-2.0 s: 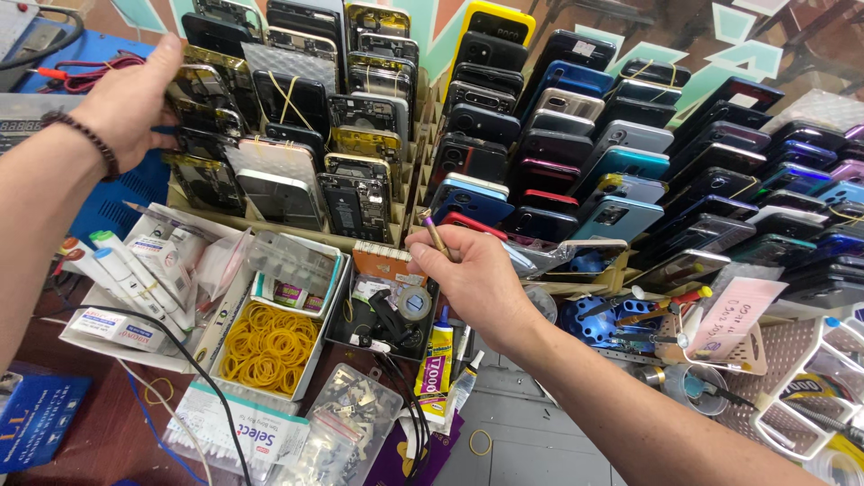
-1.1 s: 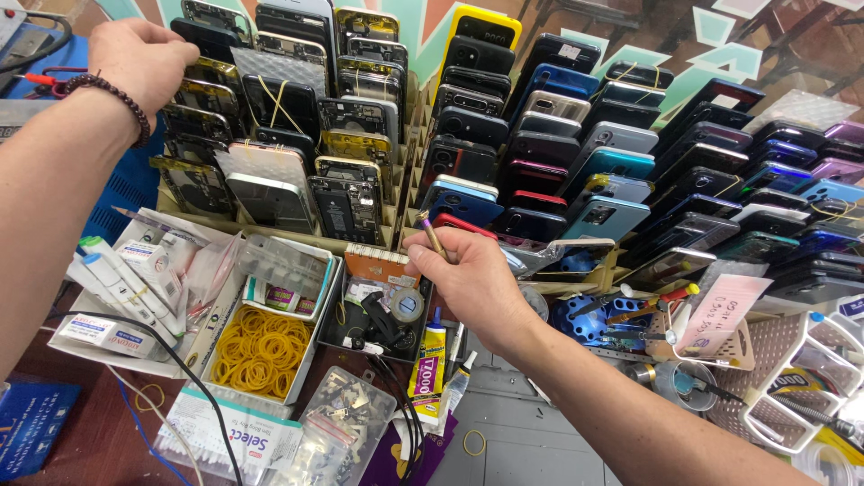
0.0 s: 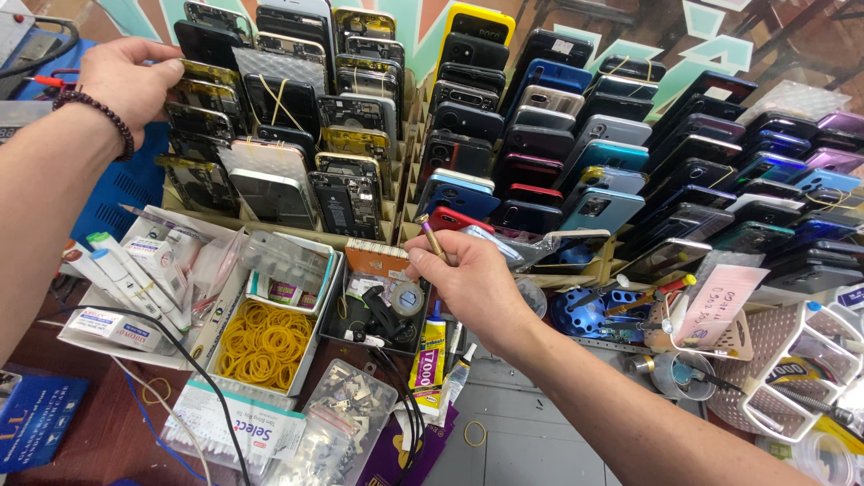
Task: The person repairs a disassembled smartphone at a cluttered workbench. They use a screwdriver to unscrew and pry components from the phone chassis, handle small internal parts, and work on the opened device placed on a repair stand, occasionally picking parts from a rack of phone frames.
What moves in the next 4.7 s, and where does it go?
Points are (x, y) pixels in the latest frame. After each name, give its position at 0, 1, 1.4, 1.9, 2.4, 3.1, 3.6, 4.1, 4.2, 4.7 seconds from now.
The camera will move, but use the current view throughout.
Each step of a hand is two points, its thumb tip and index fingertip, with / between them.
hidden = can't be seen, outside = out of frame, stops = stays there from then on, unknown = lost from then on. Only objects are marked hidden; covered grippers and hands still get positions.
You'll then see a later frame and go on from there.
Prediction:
gold screwdriver with purple band: (435, 243) (438, 248) (440, 251) (441, 252) (441, 249) (499, 226) (528, 238) (564, 227) (570, 227) (560, 232)
phone chassis with yellow tape: (207, 103) (207, 103) (208, 102) (177, 50) (316, 129) (446, 202) (475, 219) (510, 203) (516, 201) (507, 209)
phone chassis with handwritten label: hidden hidden hidden hidden hidden (383, 64) (398, 63) (426, 45) (428, 77) (437, 123)
left hand: (201, 44)/(205, 32) (191, 71)/(192, 72) (196, 43)/(206, 63) outside unknown
right hand: (414, 253)/(406, 254) (417, 260)/(407, 259) (420, 262)/(410, 261) (421, 261)/(410, 264) (416, 256)/(407, 260) (476, 229)/(463, 226) (508, 242)/(492, 239) (541, 229)/(523, 223) (547, 230)/(531, 223) (537, 239)/(521, 235)

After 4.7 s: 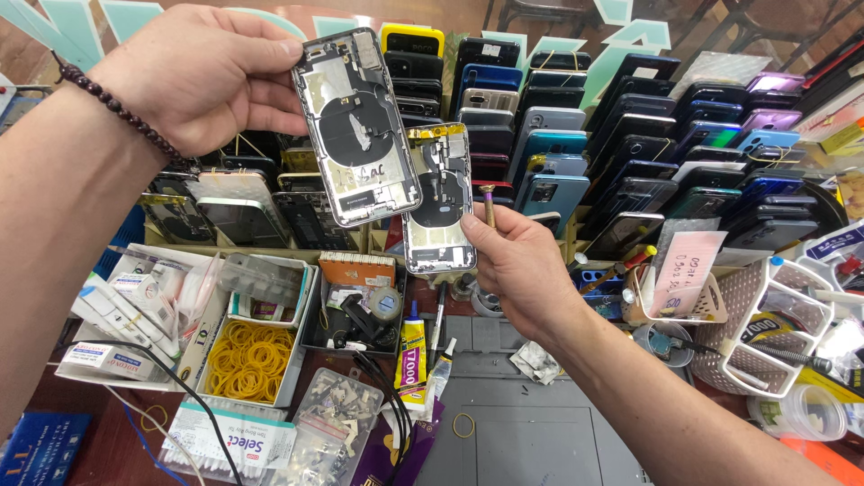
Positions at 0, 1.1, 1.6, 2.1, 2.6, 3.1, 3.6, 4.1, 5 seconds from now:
gold screwdriver with purple band: (489, 212) (340, 4) (339, 19) (338, 32) (338, 42) (434, 158) (788, 298) outside outside
phone chassis with yellow tape: (439, 197) (316, 88) (343, 13) (326, 40) (312, 62) hidden hidden hidden hidden
phone chassis with handwritten label: (356, 127) (332, 219) (319, 174) (314, 157) (324, 153) (378, 195) (693, 300) outside outside
left hand: (295, 44)/(308, 59) (292, 137)/(305, 151) (258, 115)/(273, 120) (234, 103)/(261, 109) (238, 99)/(265, 103) (297, 124)/(331, 130) (639, 195)/(690, 225) outside outside
right hand: (468, 221)/(456, 219) (347, 13)/(344, 50) outside unknown

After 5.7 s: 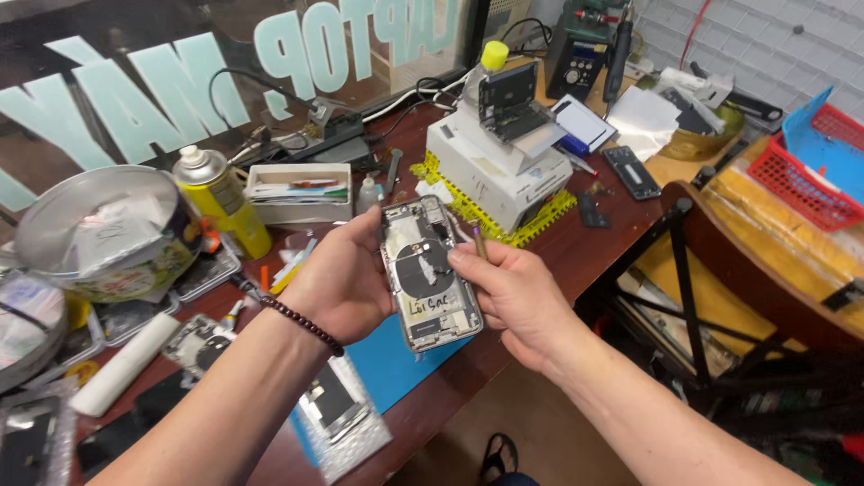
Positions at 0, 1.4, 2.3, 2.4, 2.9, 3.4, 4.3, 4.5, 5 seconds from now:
gold screwdriver with purple band: (481, 248) (555, 33) (494, 38) (491, 39) (481, 42) (465, 54) (532, 137) hidden hidden
phone chassis with handwritten label: (429, 273) (534, 132) (511, 131) (507, 131) (494, 135) (482, 157) (493, 133) stops
left hand: (381, 211)/(429, 223) (531, 119)/(530, 107) (507, 117)/(499, 101) (503, 118)/(495, 101) (492, 122)/(487, 106) (479, 144)/(473, 129) (489, 121)/(487, 110) stops
right hand: (459, 258)/(449, 262) (561, 20)/(552, 24) (489, 48)/outside (486, 49)/outside (475, 64)/(469, 10) (462, 70)/(449, 25) (533, 137)/(526, 132) (531, 140)/(528, 136) (529, 118)/(526, 114)

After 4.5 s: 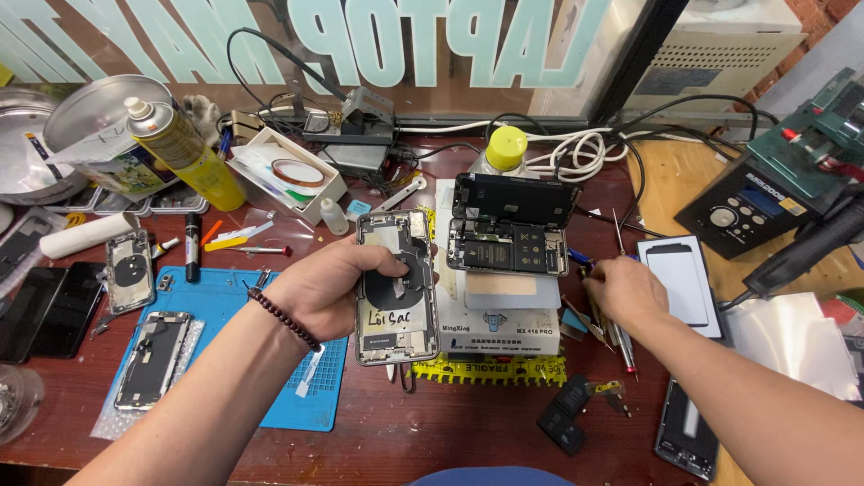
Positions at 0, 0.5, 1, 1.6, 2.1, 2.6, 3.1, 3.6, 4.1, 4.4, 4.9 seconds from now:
phone chassis with handwritten label: (396, 288) (394, 284) (395, 279) (384, 293) (396, 293) (389, 289) (395, 286) (379, 278) (374, 279) (375, 280) (366, 281)
gold screwdriver with green band: hidden (597, 261) (623, 103) (589, 292) hidden hidden hidden hidden hidden hidden hidden
gold screwdriver with dark band: hidden hidden hidden hidden hidden (594, 269) (659, 70) (427, 112) (419, 129) (406, 134) (396, 140)
left hand: (401, 268)/(420, 249) (400, 263)/(416, 245) (396, 260)/(413, 240) (388, 275)/(404, 253) (398, 273)/(413, 252) (392, 268)/(405, 249) (398, 264)/(415, 240) (382, 252)/(397, 224) (378, 256)/(402, 223) (381, 260)/(404, 227) (375, 262)/(393, 230)
right hand: (594, 284)/(600, 275) (599, 259)/(603, 249) (601, 148)/(615, 113) (606, 285)/(604, 284) (597, 290)/(608, 285) (596, 268)/(604, 266) (661, 73)/(660, 65) (402, 142)/(467, 14) (401, 152)/(439, 47) (391, 164)/(409, 60) (371, 155)/(392, 106)

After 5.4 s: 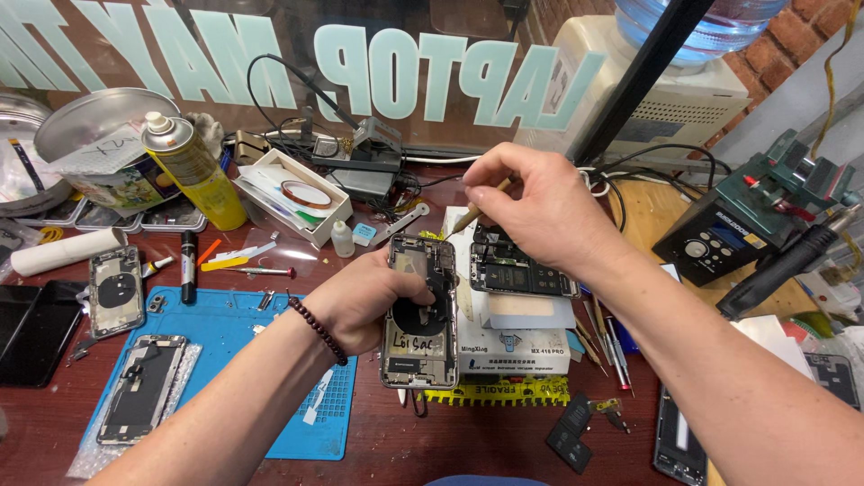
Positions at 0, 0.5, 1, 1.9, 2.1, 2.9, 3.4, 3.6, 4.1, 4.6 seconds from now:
phone chassis with handwritten label: (420, 312) (444, 324) (456, 335) (467, 342) (465, 342) (459, 340) (468, 339) stops
gold screwdriver with dark band: (479, 209) (516, 229) (538, 241) (551, 251) (549, 251) (536, 254) (563, 253) (581, 255) (586, 281) hidden
left hand: (433, 296)/(442, 265) (453, 309)/(469, 283) (464, 319)/(480, 289) (478, 324)/(495, 301) (475, 325)/(493, 304) stops
right hand: (468, 192)/(476, 188) (509, 221)/(509, 210) (531, 231)/(530, 217) (544, 241)/(544, 227) (542, 241)/(541, 227) (535, 253)/(531, 235) (565, 248)/(565, 232) (584, 249)/(586, 242) (587, 279)/(586, 276) (581, 306)/(549, 278)

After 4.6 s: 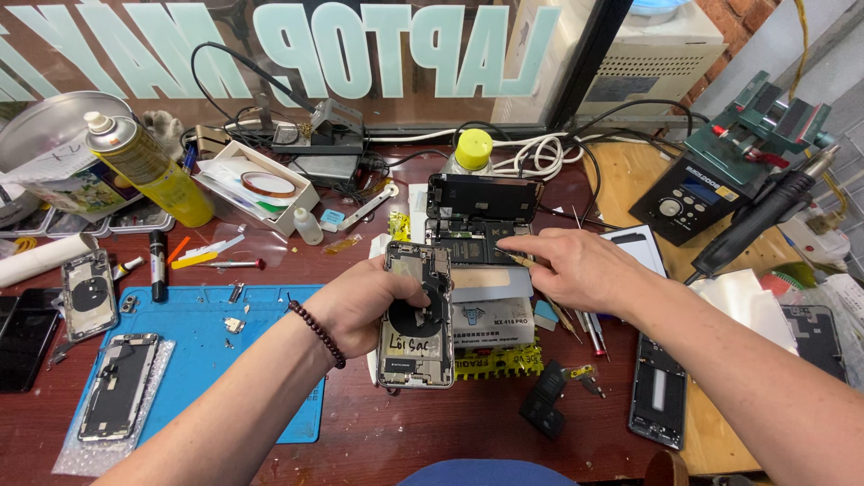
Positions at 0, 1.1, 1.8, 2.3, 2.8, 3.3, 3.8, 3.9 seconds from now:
phone chassis with handwritten label: (417, 315) (401, 299) (378, 295) (378, 295) (377, 295) (377, 292) (372, 295) (372, 298)
gold screwdriver with dark cap: hidden (531, 186) (424, 185) (406, 195) (405, 195) (406, 190) (378, 211) (379, 217)
left hand: (425, 298)/(438, 277) (404, 277)/(420, 260) (384, 256)/(395, 249) (377, 251)/(392, 246) (377, 251)/(389, 248) (378, 248)/(389, 246) (377, 258)/(383, 249) (373, 260)/(381, 250)
right hand: (535, 269)/(503, 243) (528, 192)/(501, 172) (404, 201)/(444, 121) (391, 210)/(419, 130) (391, 210)/(417, 131) (392, 205)/(419, 128) (365, 220)/(369, 199) (366, 223)/(367, 210)

